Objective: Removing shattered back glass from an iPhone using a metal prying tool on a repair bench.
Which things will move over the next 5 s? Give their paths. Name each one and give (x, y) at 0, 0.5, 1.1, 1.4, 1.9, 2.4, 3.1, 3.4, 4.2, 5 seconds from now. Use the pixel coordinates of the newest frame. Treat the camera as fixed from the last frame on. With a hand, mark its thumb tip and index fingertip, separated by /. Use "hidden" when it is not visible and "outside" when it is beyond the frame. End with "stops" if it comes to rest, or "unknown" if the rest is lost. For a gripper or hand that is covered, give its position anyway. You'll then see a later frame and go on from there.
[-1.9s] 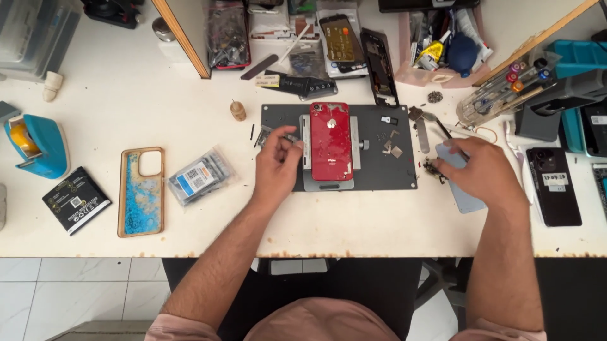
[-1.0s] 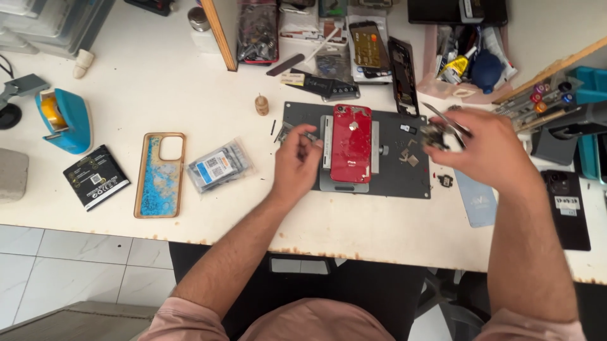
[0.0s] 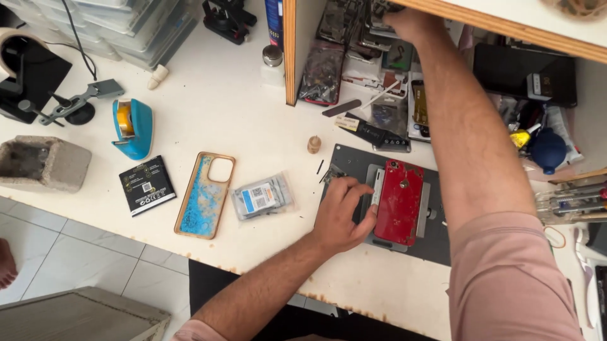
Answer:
metal prying knife: (431, 53) (427, 61) (435, 190) (445, 195) (441, 199) (443, 217) (437, 241) stops
left hand: (375, 204)/(372, 192) (369, 197)/(365, 184) (388, 200)/(373, 169) (383, 196)/(370, 164) (385, 203)/(371, 178) (388, 198)/(373, 178) (388, 206)/(377, 170) stops
right hand: (388, 18)/(400, 4) (417, 78)/(431, 63) (445, 200)/(443, 189) (447, 198)/(446, 192) (434, 199)/(436, 197) (450, 225)/(447, 217) (451, 251)/(447, 244) (453, 258)/(441, 248) (449, 251)/(443, 244) (455, 251)/(442, 243)

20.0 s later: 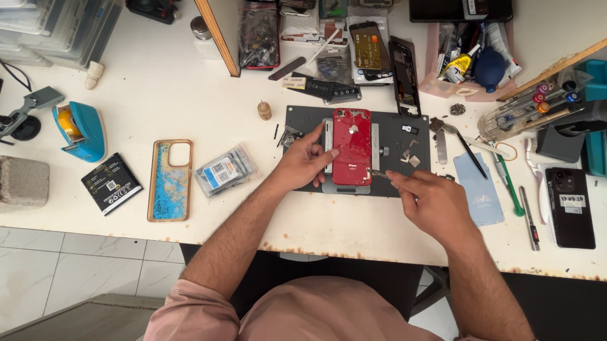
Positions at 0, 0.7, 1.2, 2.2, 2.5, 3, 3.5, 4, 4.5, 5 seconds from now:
right hand: (397, 182)/(391, 178) (394, 191)/(388, 184) (397, 188)/(389, 180) (400, 191)/(386, 181) (393, 189)/(387, 181) (395, 193)/(389, 187) (402, 196)/(388, 187) (399, 190)/(388, 183) (401, 192)/(386, 184) (395, 188)/(384, 181)

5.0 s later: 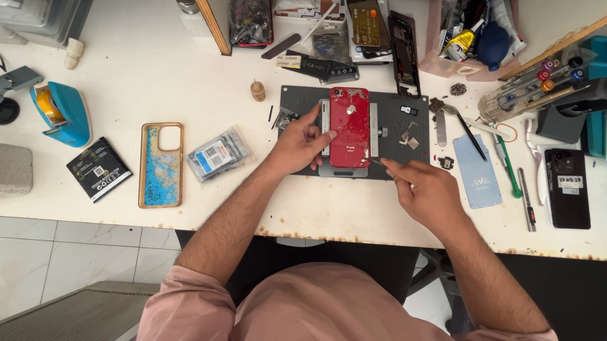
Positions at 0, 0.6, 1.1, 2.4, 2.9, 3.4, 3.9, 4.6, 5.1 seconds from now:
left hand: (332, 136)/(321, 106) (332, 136)/(322, 108) (335, 118)/(319, 100) (284, 246)/(288, 239) (316, 243)/(310, 243) (335, 131)/(315, 116) (338, 131)/(323, 112) stops

